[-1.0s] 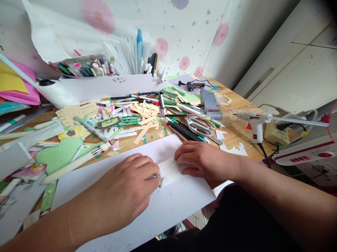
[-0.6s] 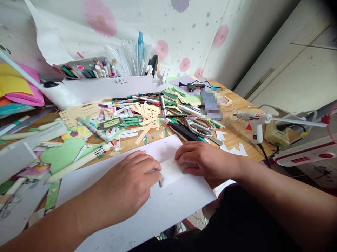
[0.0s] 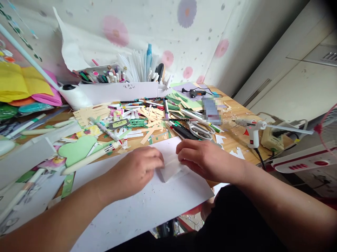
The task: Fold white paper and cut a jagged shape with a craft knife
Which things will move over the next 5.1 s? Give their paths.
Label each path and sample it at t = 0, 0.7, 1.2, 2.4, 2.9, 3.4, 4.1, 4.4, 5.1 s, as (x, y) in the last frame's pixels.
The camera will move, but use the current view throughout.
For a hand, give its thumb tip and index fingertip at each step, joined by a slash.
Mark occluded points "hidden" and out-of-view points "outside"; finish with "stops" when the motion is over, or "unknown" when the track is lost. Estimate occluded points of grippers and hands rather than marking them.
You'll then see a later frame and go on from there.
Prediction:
folded white tissue paper: (171, 168) (154, 182) (160, 178) (178, 167) (176, 166) (171, 172) (168, 172) stops
white hot glue gun: (252, 127) (252, 127) (252, 127) (254, 125) (232, 157) (205, 162) (198, 162) (196, 162) (185, 159)
left hand: (150, 164)/(163, 170) (156, 173)/(163, 174) (152, 179)/(154, 185) (167, 171)/(170, 174) (169, 171)/(169, 167) (160, 169)/(166, 176) (155, 172)/(162, 181) (156, 172)/(165, 181) (155, 178)/(159, 182)
right hand: (183, 162)/(180, 168) (178, 174)/(173, 173) (179, 172)/(177, 174) (252, 129)/(252, 128) (224, 170)/(219, 164) (210, 170)/(214, 173) (209, 166)/(209, 169) (209, 168)/(207, 170) (200, 165)/(197, 166)

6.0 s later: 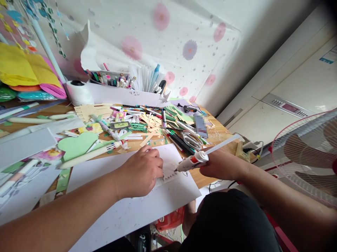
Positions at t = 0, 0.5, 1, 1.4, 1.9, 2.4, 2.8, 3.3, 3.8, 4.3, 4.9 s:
folded white tissue paper: (167, 173) (153, 182) (154, 177) (155, 178) (157, 171) (145, 182) (160, 170) (170, 168) (173, 168) (171, 170) (173, 171)
white hot glue gun: (194, 162) (239, 150) (231, 142) (231, 145) stops
left hand: (152, 177)/(160, 182) (149, 155)/(154, 162) (139, 170)/(137, 168) (142, 174)/(139, 175) (140, 169)/(140, 172) (141, 189)/(156, 168) (131, 175)/(145, 184) (165, 168)/(165, 168) (166, 157)/(169, 156) (162, 177)/(171, 176) (163, 193)/(172, 176)
right hand: (206, 169)/(197, 170) (230, 157)/(224, 154) (224, 145)/(225, 143) (234, 155)/(233, 157) (134, 213)/(141, 199) (154, 173)/(151, 176) (136, 197)/(138, 197) (176, 156)/(176, 157) (179, 163)/(180, 161) (179, 166)/(174, 166) (179, 168)/(172, 164)

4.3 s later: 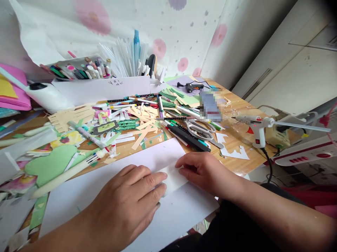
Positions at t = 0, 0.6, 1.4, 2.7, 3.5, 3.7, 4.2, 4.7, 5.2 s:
folded white tissue paper: (171, 178) (175, 177) (175, 177) (166, 184) (160, 183) (168, 185) (158, 186) (162, 201) (162, 187)
left hand: (155, 197)/(170, 191) (162, 213)/(173, 189) (162, 217)/(172, 189) (170, 249)/(167, 188) (133, 164)/(143, 164) (131, 164)/(143, 163) (132, 173)/(149, 171) (147, 202)/(162, 186) (147, 178)/(145, 176)
right hand: (183, 171)/(175, 170) (183, 172)/(173, 168) (182, 170)/(174, 164) (176, 241)/(165, 175) outside/(158, 180) (180, 191)/(169, 164) (163, 210)/(161, 203) (169, 193)/(166, 194) (165, 182)/(166, 163)

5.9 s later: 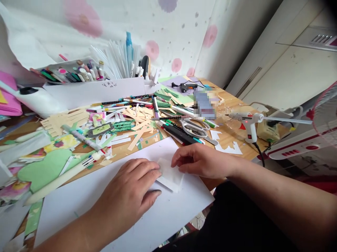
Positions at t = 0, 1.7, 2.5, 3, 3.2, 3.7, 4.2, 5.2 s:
folded white tissue paper: (170, 175) (155, 171) (157, 172) (158, 172) (159, 172) (163, 176) (161, 175) (159, 170)
white hot glue gun: (249, 122) (228, 140) (188, 156) (193, 158) (195, 159) (200, 160) (195, 157) (261, 113)
left hand: (155, 187)/(163, 176) (139, 174)/(154, 172) (139, 181)/(159, 179) (138, 181)/(159, 179) (138, 181)/(159, 180) (137, 184)/(158, 185) (139, 184)/(158, 185) (142, 176)/(153, 170)
right hand: (180, 169)/(173, 170) (218, 151)/(215, 146) (193, 171)/(185, 170) unknown

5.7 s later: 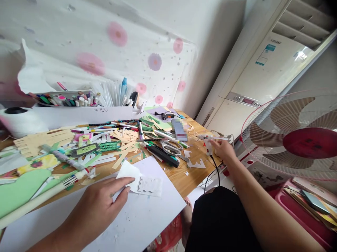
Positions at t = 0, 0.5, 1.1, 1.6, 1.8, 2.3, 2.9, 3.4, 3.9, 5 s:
folded white tissue paper: (141, 182) (146, 182) (149, 179) (152, 182) (151, 183) (151, 183) (149, 185) (151, 182) (149, 185) (146, 189)
left hand: (128, 187)/(134, 179) (131, 192)/(140, 186) (128, 192)/(140, 185) (129, 198)/(148, 187) (129, 199)/(147, 190) (128, 201)/(147, 193) (138, 216)/(149, 187) (136, 206)/(146, 183) (143, 216)/(148, 183) (136, 195)/(138, 190)

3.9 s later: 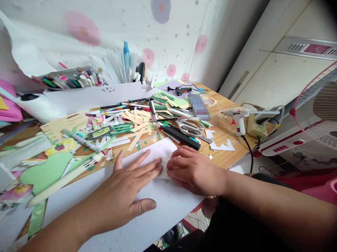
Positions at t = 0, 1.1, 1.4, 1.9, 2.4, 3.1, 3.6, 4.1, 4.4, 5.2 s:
folded white tissue paper: (165, 169) (162, 173) (162, 174) (159, 175) (153, 163) (149, 166) (147, 168) (147, 163) (146, 164) (140, 165)
left hand: (161, 202)/(164, 167) (152, 179)/(154, 174) (156, 177)/(154, 166) (143, 176)/(148, 165) (142, 165)/(143, 172) (141, 161)/(145, 157) (138, 160)/(138, 169) (141, 159)/(147, 158) (143, 163)/(147, 160) (139, 162)/(142, 157)
right hand: (174, 179)/(170, 178) (167, 177)/(161, 152) (163, 181)/(153, 156) (168, 171)/(164, 175) (154, 161)/(162, 165) (150, 168)/(157, 167) (147, 161)/(154, 167) (145, 166)/(154, 169) (145, 163)/(154, 168) (146, 161)/(154, 167)

